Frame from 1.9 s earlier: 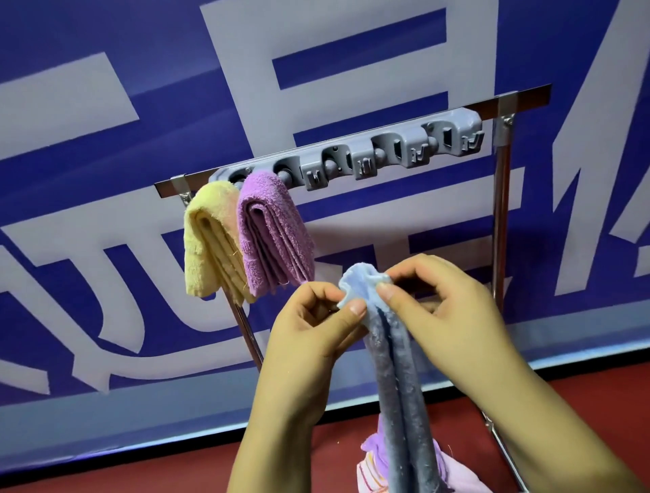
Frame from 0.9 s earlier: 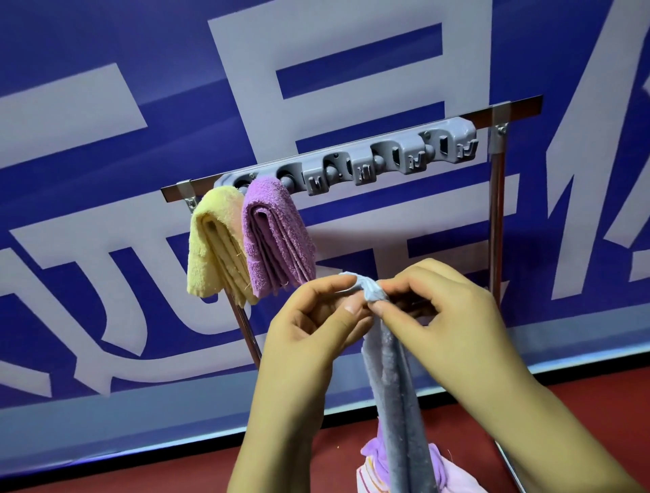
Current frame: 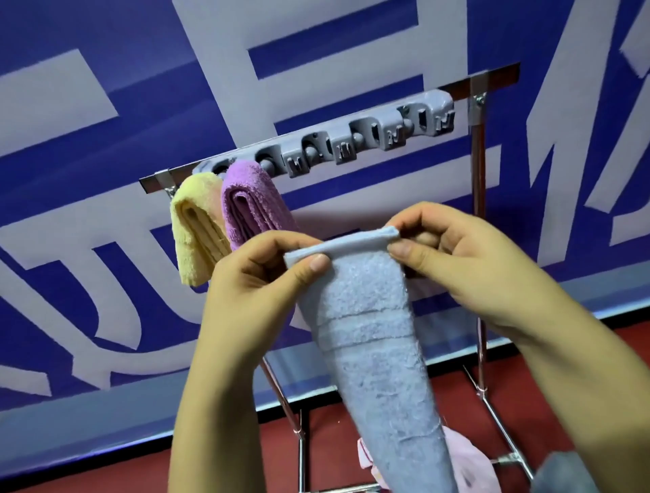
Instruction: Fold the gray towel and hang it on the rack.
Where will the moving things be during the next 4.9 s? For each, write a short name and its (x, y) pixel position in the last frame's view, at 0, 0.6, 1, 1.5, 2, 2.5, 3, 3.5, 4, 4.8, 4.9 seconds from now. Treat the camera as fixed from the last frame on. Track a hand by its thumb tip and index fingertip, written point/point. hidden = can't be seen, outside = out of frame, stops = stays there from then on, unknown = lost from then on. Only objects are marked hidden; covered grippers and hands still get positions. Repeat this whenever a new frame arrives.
gray-blue towel: (388, 386) (395, 381) (409, 377) (402, 369) (391, 357) (378, 365) (373, 357) (369, 356) (375, 360) (369, 371) (371, 377)
left hand: (326, 263)/(327, 255) (382, 252)/(373, 235) (371, 222)/(366, 220) (357, 211)/(353, 205) (334, 194)/(329, 187) (333, 202)/(327, 198) (322, 197)/(319, 191) (316, 190)/(312, 186) (310, 189)/(311, 184) (315, 192)/(311, 190) (312, 197)/(310, 198)
right hand: (384, 248)/(380, 239) (365, 249)/(375, 235) (388, 299)/(388, 285) (396, 337)/(403, 319) (396, 318)/(397, 304) (407, 356)/(392, 359) (407, 354)/(392, 362) (393, 362)/(401, 360) (400, 353)/(417, 351) (398, 381)/(366, 389) (397, 377)/(364, 382)

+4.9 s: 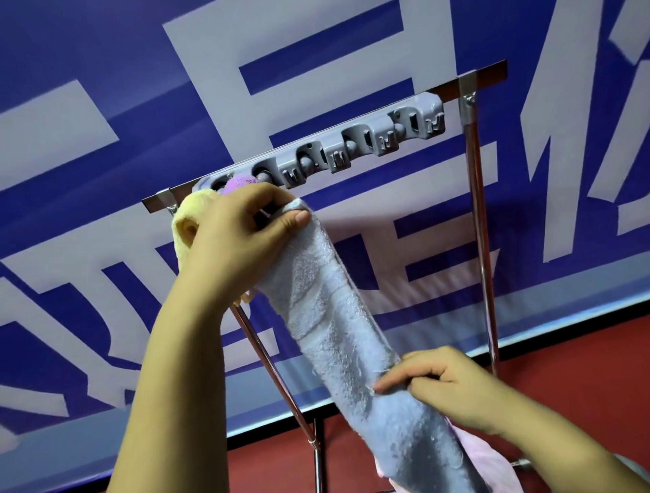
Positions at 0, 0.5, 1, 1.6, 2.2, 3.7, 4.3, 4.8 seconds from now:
gray-blue towel: (374, 384) (388, 376) (389, 352) (365, 362) (402, 356) (391, 371) (384, 364) (383, 354)
left hand: (306, 209)/(303, 210) (342, 241)/(341, 252) (350, 293)/(325, 241) (327, 272)/(314, 243) (357, 278)/(310, 222) (346, 293)/(307, 239) (346, 281)/(312, 240) (339, 263)/(293, 221)
right hand: (403, 382)/(368, 389) (387, 308)/(365, 284) (391, 273)/(366, 264) (386, 292)/(369, 262) (402, 279)/(382, 214) (372, 276)/(349, 245) (378, 271)/(367, 226) (385, 245)/(372, 206)

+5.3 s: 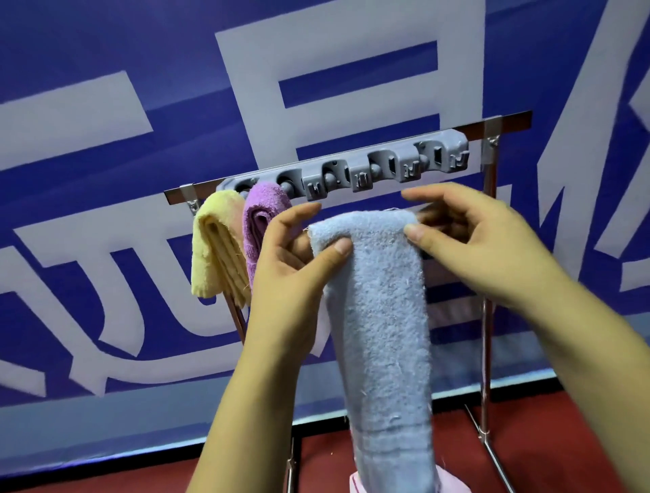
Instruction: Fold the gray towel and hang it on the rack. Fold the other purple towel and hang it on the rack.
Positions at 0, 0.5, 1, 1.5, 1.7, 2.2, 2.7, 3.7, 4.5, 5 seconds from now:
gray-blue towel: hidden hidden (282, 200) (285, 202) (296, 202) (297, 132) (311, 130) (338, 211) (321, 224) (321, 224)
left hand: (352, 247)/(328, 207) (329, 212)/(310, 176) (284, 173)/(283, 163) (279, 193)/(304, 201) (279, 189)/(300, 198) (330, 193)/(311, 151) (296, 179)/(298, 146) (323, 196)/(327, 173) (394, 441)/(381, 419) (389, 452)/(378, 441)
right hand: (405, 226)/(397, 188) (355, 230)/(323, 236) (314, 153)/(293, 168) (268, 140)/(256, 145) (266, 147)/(269, 153) (313, 102)/(314, 97) (389, 144)/(381, 143) (369, 269)/(354, 243) (423, 450)/(423, 449) unknown

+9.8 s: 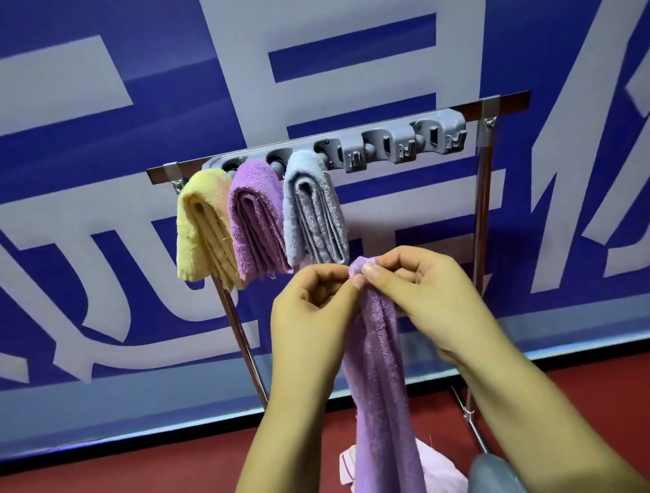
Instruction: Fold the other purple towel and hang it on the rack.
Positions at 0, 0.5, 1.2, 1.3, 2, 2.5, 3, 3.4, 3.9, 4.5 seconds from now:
purple towel: (382, 391) (381, 394) (411, 353) (416, 353) (375, 346) (376, 359) (388, 368) (382, 378) (390, 382) (398, 380)
left hand: (362, 274)/(357, 273) (342, 264)/(373, 261) (379, 325)/(358, 271) (381, 329)/(371, 283) (295, 262)/(270, 238) (294, 273)/(281, 270) (320, 271)/(306, 264) (352, 276)/(338, 268) (354, 277)/(344, 270) (366, 276)/(367, 256)
right hand: (362, 268)/(359, 272) (364, 264)/(354, 260) (422, 214)/(408, 228) (424, 210)/(409, 224) (449, 215)/(432, 209) (441, 237)/(427, 241) (405, 247)/(405, 248) (366, 273)/(363, 261) (362, 277)/(353, 258) (374, 272)/(369, 252)

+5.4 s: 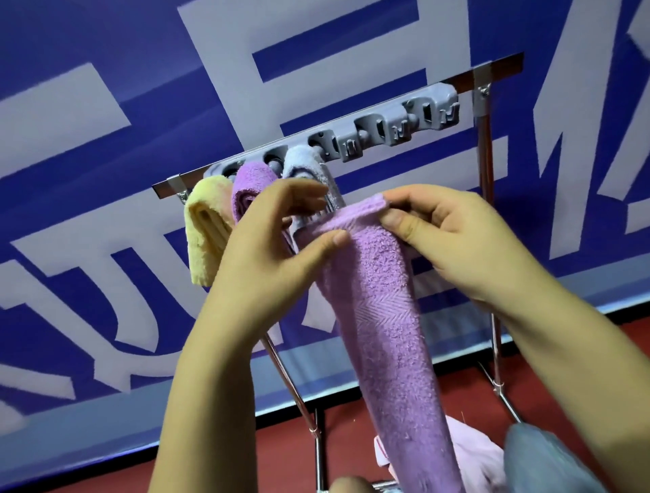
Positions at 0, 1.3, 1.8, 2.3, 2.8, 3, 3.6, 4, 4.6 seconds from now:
purple towel: (394, 356) (363, 340) (398, 347) (374, 333) (359, 328) (369, 335) (373, 347) (365, 364) (436, 392)
left hand: (350, 231)/(333, 194) (352, 214)/(346, 200) (335, 207)/(323, 188) (320, 187)/(312, 173) (311, 182)/(304, 170) (288, 182)/(284, 173) (288, 196)/(278, 189) (304, 200)/(297, 193) (358, 290)/(359, 318)
right hand: (377, 215)/(360, 204) (376, 347)/(375, 346) (406, 312)/(416, 313) (415, 335)/(396, 339) (378, 346)/(385, 345) (397, 340)/(406, 340) (409, 354)/(388, 352) (410, 391)/(371, 401) (429, 314)/(409, 300)

